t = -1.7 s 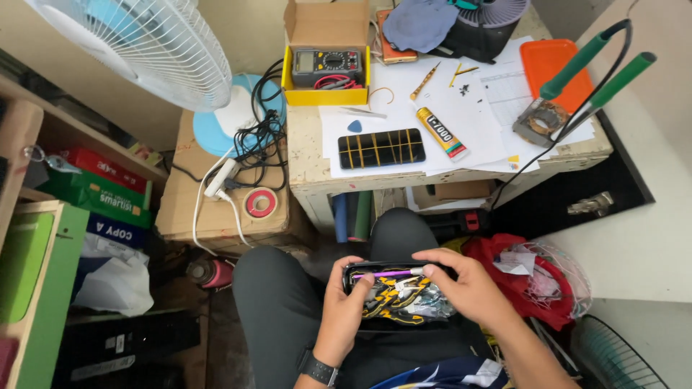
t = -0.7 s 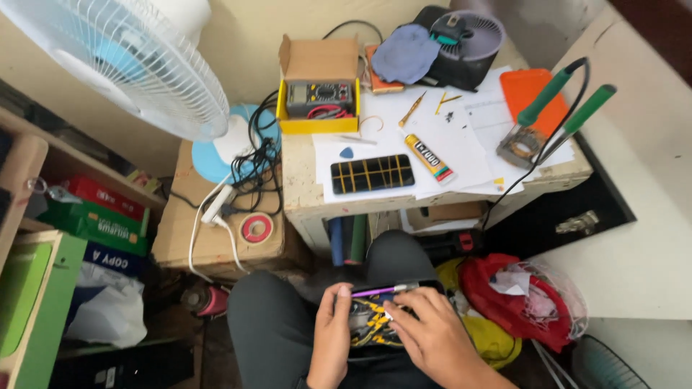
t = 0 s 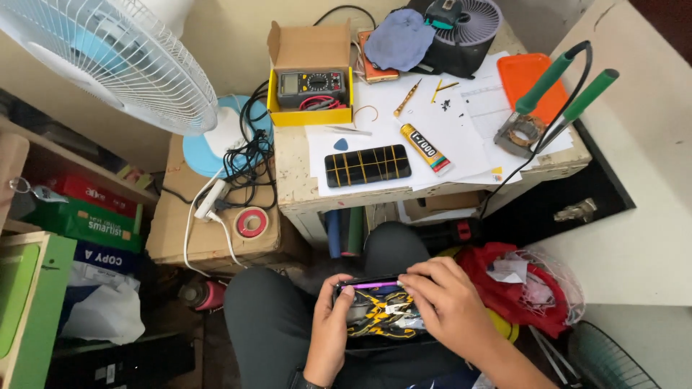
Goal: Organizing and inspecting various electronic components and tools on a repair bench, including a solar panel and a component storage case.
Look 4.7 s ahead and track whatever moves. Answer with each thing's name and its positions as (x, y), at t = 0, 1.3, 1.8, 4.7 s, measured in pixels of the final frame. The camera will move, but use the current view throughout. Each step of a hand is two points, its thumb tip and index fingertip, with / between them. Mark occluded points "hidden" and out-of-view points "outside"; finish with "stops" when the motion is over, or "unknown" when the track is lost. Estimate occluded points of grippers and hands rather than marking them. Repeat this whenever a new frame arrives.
black plastic tool container: (387, 310) (387, 314) (389, 312) (409, 310)
orange labeled container lid: (533, 86) (533, 86) (533, 86) (662, 232)
left hand: (348, 288)/(352, 283) (360, 292)/(355, 288) (360, 288)/(355, 284) (354, 285)/(372, 279)
right hand: (407, 289)/(400, 278) (422, 288)/(398, 275) (420, 285)/(407, 273) (687, 277)/outside

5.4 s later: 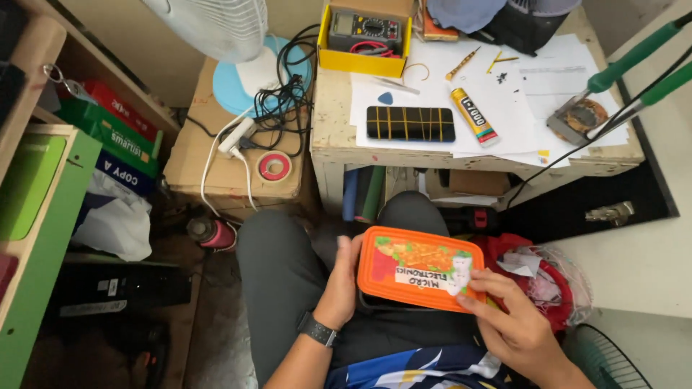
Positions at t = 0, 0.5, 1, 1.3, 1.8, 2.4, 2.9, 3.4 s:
orange labeled container lid: (421, 269) (429, 280) (432, 278) (436, 280) (449, 267) (437, 247) (435, 289) (432, 269)
left hand: (344, 239)/(385, 236) (376, 246)/(383, 242) (375, 245)/(388, 244) (380, 247)/(388, 241) (408, 265)/(402, 246) (398, 257)/(396, 246) (414, 235)/(427, 247) (399, 222)/(410, 232)
right hand: (478, 311)/(460, 297) (487, 262)/(483, 237) (476, 249)/(471, 250) (482, 255)/(469, 254) (499, 241)/(471, 241) (497, 233)/(477, 212) (458, 230)/(434, 222) (452, 269)/(436, 248)

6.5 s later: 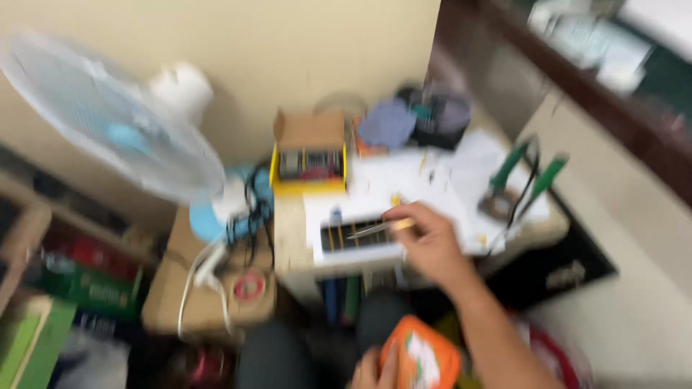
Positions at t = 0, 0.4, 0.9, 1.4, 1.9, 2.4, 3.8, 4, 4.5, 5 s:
orange labeled container lid: (422, 357) (409, 387) outside outside outside outside outside outside outside outside
gold precision screwdriver: (398, 225) (497, 332) outside outside outside (392, 379) (292, 364) (268, 346) outside outside
silver metal tweezers: (368, 231) (467, 342) hidden hidden hidden hidden hidden hidden hidden hidden
left hand: (385, 369)/(393, 341) outside/(398, 366) outside/(336, 368) outside/(296, 377) outside outside/(288, 388) outside outside outside outside
right hand: (395, 227)/(388, 218) (483, 310)/(479, 314) outside/(395, 385) outside outside (387, 385)/(390, 375) outside (255, 377)/(260, 371) outside outside

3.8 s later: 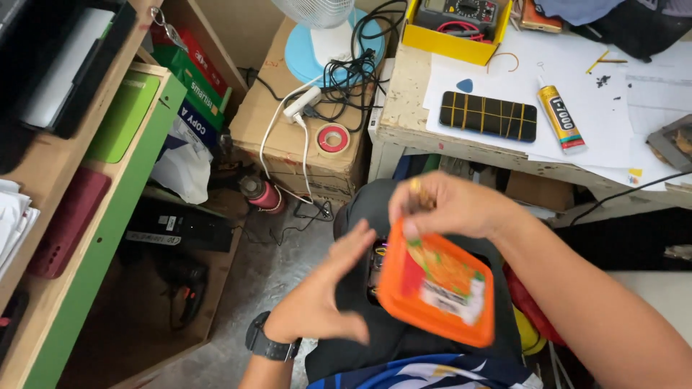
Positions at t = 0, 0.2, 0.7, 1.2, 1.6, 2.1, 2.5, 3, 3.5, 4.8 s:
orange labeled container lid: (437, 283) (406, 249) (312, 218) (341, 226) (358, 231) (421, 258) (424, 276) (423, 280) stops
gold precision screwdriver: (419, 194) (398, 169) (401, 294) (420, 294) hidden hidden hidden hidden hidden hidden
left hand: (367, 340)/(374, 235) (366, 244)/(374, 231) (265, 223)/(271, 206) (292, 225)/(299, 212) (307, 227)/(314, 212) (390, 259)/(358, 211) (367, 261)/(376, 246) (368, 259)/(369, 235) (371, 249)/(363, 239) (375, 239)/(379, 238)
right hand: (403, 234)/(396, 228) (368, 196)/(369, 195) (408, 302)/(389, 286) (429, 301)/(418, 275) (420, 266)/(409, 251) (488, 266)/(484, 242) (490, 266)/(481, 247) (486, 269)/(478, 252) (481, 257)/(473, 264) (407, 280)/(406, 238)

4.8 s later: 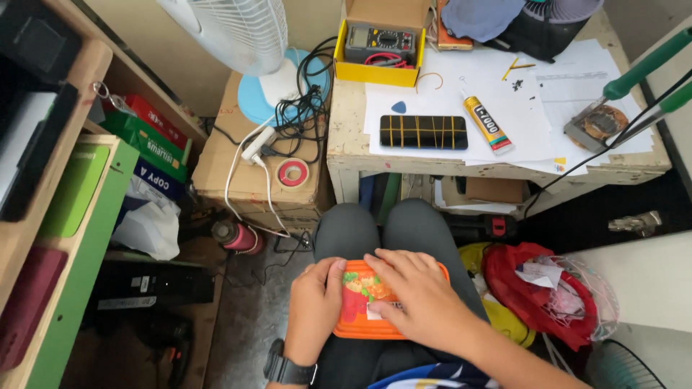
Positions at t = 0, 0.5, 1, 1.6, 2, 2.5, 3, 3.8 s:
orange labeled container lid: (387, 299) (399, 286) (412, 273) (411, 258) (369, 247) (341, 245) (390, 283) (396, 301)
right hand: (375, 301)/(368, 259) (468, 84)/(463, 77) (466, 73)/(462, 79) (466, 74)/(459, 81) (468, 65)/(464, 70) (425, 286)/(418, 287) (465, 267)/(447, 254) (430, 285)/(422, 257)

